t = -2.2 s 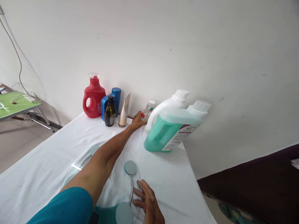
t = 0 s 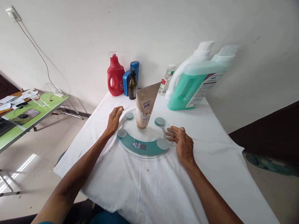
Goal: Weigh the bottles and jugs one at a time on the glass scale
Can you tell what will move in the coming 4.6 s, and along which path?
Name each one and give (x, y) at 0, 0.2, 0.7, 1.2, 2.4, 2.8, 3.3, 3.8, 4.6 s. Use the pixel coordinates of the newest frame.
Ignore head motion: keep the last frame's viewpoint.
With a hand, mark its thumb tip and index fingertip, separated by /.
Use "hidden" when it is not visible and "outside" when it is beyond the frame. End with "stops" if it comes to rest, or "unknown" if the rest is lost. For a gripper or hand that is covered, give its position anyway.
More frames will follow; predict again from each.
left hand: (122, 109)/(125, 109) (121, 114)/(123, 113) (122, 115)/(123, 114) (122, 115)/(123, 114) (124, 115)/(123, 114) (124, 116)/(123, 114) (124, 116)/(123, 114) (121, 112)/(119, 108) (148, 115)/(137, 98)

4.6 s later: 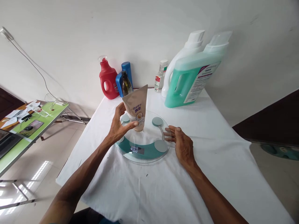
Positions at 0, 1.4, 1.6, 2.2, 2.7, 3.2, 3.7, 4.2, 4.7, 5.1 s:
beige squeeze tube: (137, 110) (159, 80) stops
dark olive pump bottle: (126, 85) (126, 85) (126, 85) (126, 85) (128, 86) (127, 86) (138, 111) (137, 118) stops
left hand: (138, 121)/(128, 102) (163, 91)/(160, 87) (163, 91)/(159, 87) (125, 82)/(115, 79) (132, 86)/(124, 83) (133, 87)/(125, 83) (145, 115)/(136, 105) (144, 127)/(135, 112) (116, 117)/(120, 117) (115, 117)/(119, 118)

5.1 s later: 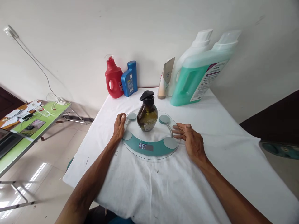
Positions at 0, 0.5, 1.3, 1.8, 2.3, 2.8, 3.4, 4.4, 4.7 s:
dark olive pump bottle: (147, 114) (147, 114) (147, 114) (147, 114) (147, 114) (147, 114) (152, 112) (170, 86) (167, 81)
left hand: (123, 115)/(126, 116) (123, 115)/(126, 116) (124, 115)/(126, 116) (125, 116)/(126, 116) (125, 117)/(126, 116) (133, 122)/(128, 109) (155, 121)/(146, 116) (175, 100)/(164, 94) (134, 83)/(124, 81)
right hand: (189, 122)/(174, 125) (188, 122)/(175, 125) (188, 123)/(175, 125) (188, 123)/(174, 125) (187, 124)/(175, 125) (189, 123)/(176, 125) (196, 121)/(178, 126) (189, 126)/(177, 128) (190, 124)/(179, 126)

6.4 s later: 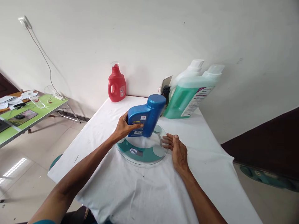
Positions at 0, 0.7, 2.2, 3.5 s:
left hand: (144, 125)/(139, 115) (115, 116)/(121, 120) (116, 117)/(121, 121) (147, 125)/(137, 115)

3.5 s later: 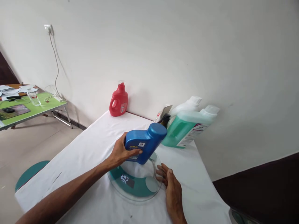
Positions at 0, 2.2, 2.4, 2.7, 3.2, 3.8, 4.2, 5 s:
blue plastic oil bottle: (143, 144) (155, 109) stops
red detergent jug: (119, 101) (119, 101) (116, 102) (123, 109) (141, 136) stops
left hand: (143, 151)/(135, 136) (122, 100)/(117, 104) (117, 102)/(110, 107) (120, 109)/(108, 115) (141, 138)/(125, 141) (110, 130)/(117, 135) (112, 133)/(118, 137) (113, 133)/(118, 137)

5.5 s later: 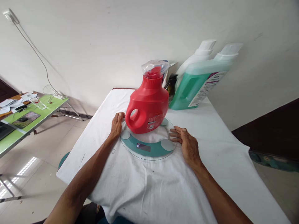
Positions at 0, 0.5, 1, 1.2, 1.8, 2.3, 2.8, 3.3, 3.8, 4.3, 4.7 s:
blue plastic oil bottle: (158, 76) (158, 76) (158, 76) (158, 76) (158, 76) (158, 76) (158, 76) (158, 76) (158, 76) (157, 79) (153, 80)
red detergent jug: (148, 103) (148, 103) (148, 103) (148, 103) (148, 103) (147, 104) (199, 72) (219, 90) (211, 93) (208, 90) (208, 90)
left hand: (120, 112)/(125, 117) (120, 112)/(125, 118) (120, 112)/(125, 118) (121, 112)/(124, 118) (116, 109)/(124, 111) (145, 102)/(131, 114) (200, 67)/(167, 90) (220, 83)/(193, 96) (211, 94)/(191, 99) (159, 84)/(148, 80) (156, 80)/(149, 80)
right hand: (184, 126)/(172, 127) (184, 127)/(172, 127) (184, 127)/(172, 127) (184, 127)/(172, 127) (184, 126)/(173, 127) (191, 125)/(174, 126) (196, 125)/(177, 128) (194, 125)/(177, 130) (188, 127)/(176, 129) (187, 128)/(176, 131) (187, 128)/(176, 132)

